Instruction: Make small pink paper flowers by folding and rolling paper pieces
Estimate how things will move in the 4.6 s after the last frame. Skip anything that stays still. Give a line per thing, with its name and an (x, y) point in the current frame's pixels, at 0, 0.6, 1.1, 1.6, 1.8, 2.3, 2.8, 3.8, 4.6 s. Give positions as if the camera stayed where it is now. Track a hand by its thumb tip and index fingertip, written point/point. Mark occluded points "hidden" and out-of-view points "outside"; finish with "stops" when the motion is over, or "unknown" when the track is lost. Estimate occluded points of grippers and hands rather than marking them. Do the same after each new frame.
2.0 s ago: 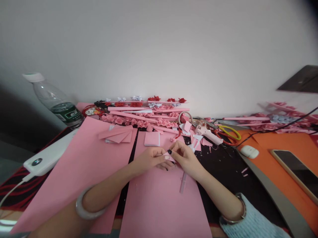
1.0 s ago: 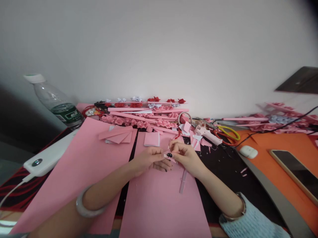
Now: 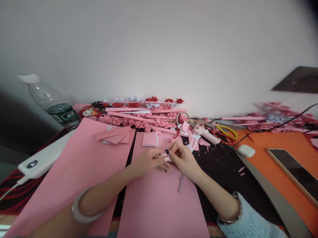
small folded pink paper piece: (166, 157) (166, 157) (167, 157) (167, 157) (165, 157) (166, 156) (165, 149) (165, 150) (165, 153)
left hand: (169, 157)/(167, 162) (169, 159)/(167, 162) (169, 158)/(167, 163) (169, 158)/(167, 163) (168, 157)/(166, 161) (168, 158)/(167, 162) (165, 150)/(166, 151) (166, 153)/(169, 150) (165, 153)/(166, 153)
right hand: (169, 151)/(173, 155) (168, 148)/(174, 153) (168, 146)/(173, 156) (167, 148)/(174, 159) (165, 151)/(173, 160) (168, 149)/(173, 159) (170, 146)/(172, 156) (172, 150)/(165, 138) (171, 150)/(166, 147)

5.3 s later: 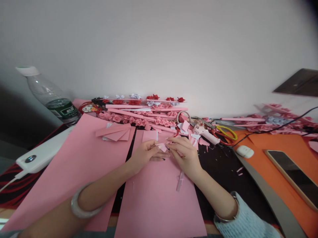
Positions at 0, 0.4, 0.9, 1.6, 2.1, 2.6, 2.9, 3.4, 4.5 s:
left hand: (164, 146)/(163, 149) (163, 145)/(162, 147) (165, 147)/(162, 147) (162, 146)/(161, 144) (163, 147)/(165, 145) (164, 146)/(167, 145) (165, 146)/(167, 145) (166, 149)/(167, 146) (168, 155)/(165, 145)
right hand: (172, 148)/(165, 147) (169, 151)/(161, 148) (169, 151)/(161, 148) (170, 150)/(162, 144) (169, 149)/(163, 144) (170, 149)/(164, 148) (169, 151)/(163, 149) (168, 151)/(162, 151) (168, 149)/(172, 159)

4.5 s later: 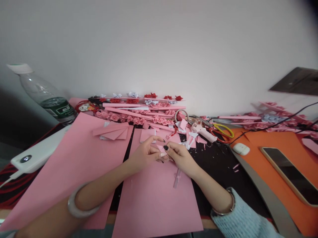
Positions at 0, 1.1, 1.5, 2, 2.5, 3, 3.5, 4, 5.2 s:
left hand: (165, 153)/(163, 143) (162, 146)/(162, 145) (160, 145)/(160, 142) (162, 149)/(162, 142) stops
right hand: (166, 147)/(169, 157) (166, 150)/(162, 151) (165, 151)/(160, 151) (166, 149)/(166, 152) (167, 149)/(166, 151) (169, 147)/(170, 150) stops

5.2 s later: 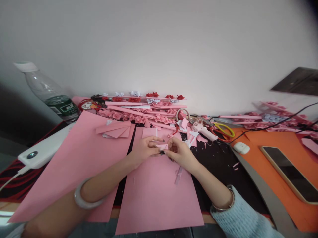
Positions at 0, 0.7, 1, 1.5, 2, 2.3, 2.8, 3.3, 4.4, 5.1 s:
left hand: (164, 149)/(163, 141) (165, 150)/(164, 144) (166, 149)/(164, 145) (164, 149)/(163, 150) (164, 147)/(164, 151) (164, 148)/(164, 153) (165, 148)/(165, 152) (165, 146)/(164, 147) (163, 143)/(165, 143) (167, 151)/(165, 143)
right hand: (164, 150)/(170, 148) (167, 147)/(169, 151) (168, 145)/(170, 149) (168, 147)/(169, 151) (168, 146)/(169, 151) (168, 146)/(171, 152) (171, 143)/(174, 150) (169, 143)/(170, 145) (170, 149)/(161, 143) (168, 146)/(170, 151)

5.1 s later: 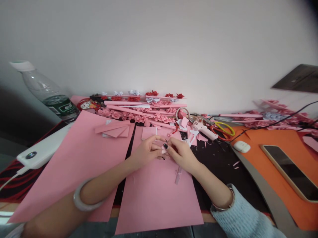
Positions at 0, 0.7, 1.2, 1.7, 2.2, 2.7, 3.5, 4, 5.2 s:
small folded pink paper piece: (163, 149) (164, 147) (166, 146) (162, 141) (163, 145) (162, 143) (163, 144) (161, 142) (164, 149)
left hand: (167, 151)/(165, 142) (165, 147)/(165, 149) (165, 148)/(166, 150) (161, 142)/(162, 143) (162, 146)/(163, 151) (160, 146)/(160, 154) (164, 145)/(167, 148) (162, 142)/(166, 145) (166, 149)/(165, 153)
right hand: (168, 146)/(170, 150) (168, 145)/(174, 153) (172, 143)/(169, 146) (169, 144)/(166, 140) (170, 145)/(163, 141) (170, 145)/(162, 139) (170, 144)/(164, 143) (169, 147)/(162, 142) (169, 146)/(171, 154)

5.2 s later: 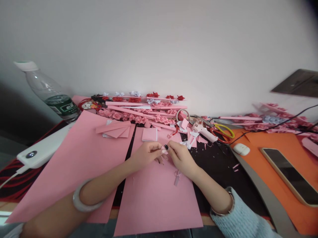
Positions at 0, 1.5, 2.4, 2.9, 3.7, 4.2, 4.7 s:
left hand: (166, 150)/(165, 155) (160, 146)/(164, 141) (162, 146)/(164, 144) (163, 143)/(161, 156) (164, 145)/(161, 158) (163, 145)/(160, 157) (164, 147)/(161, 158)

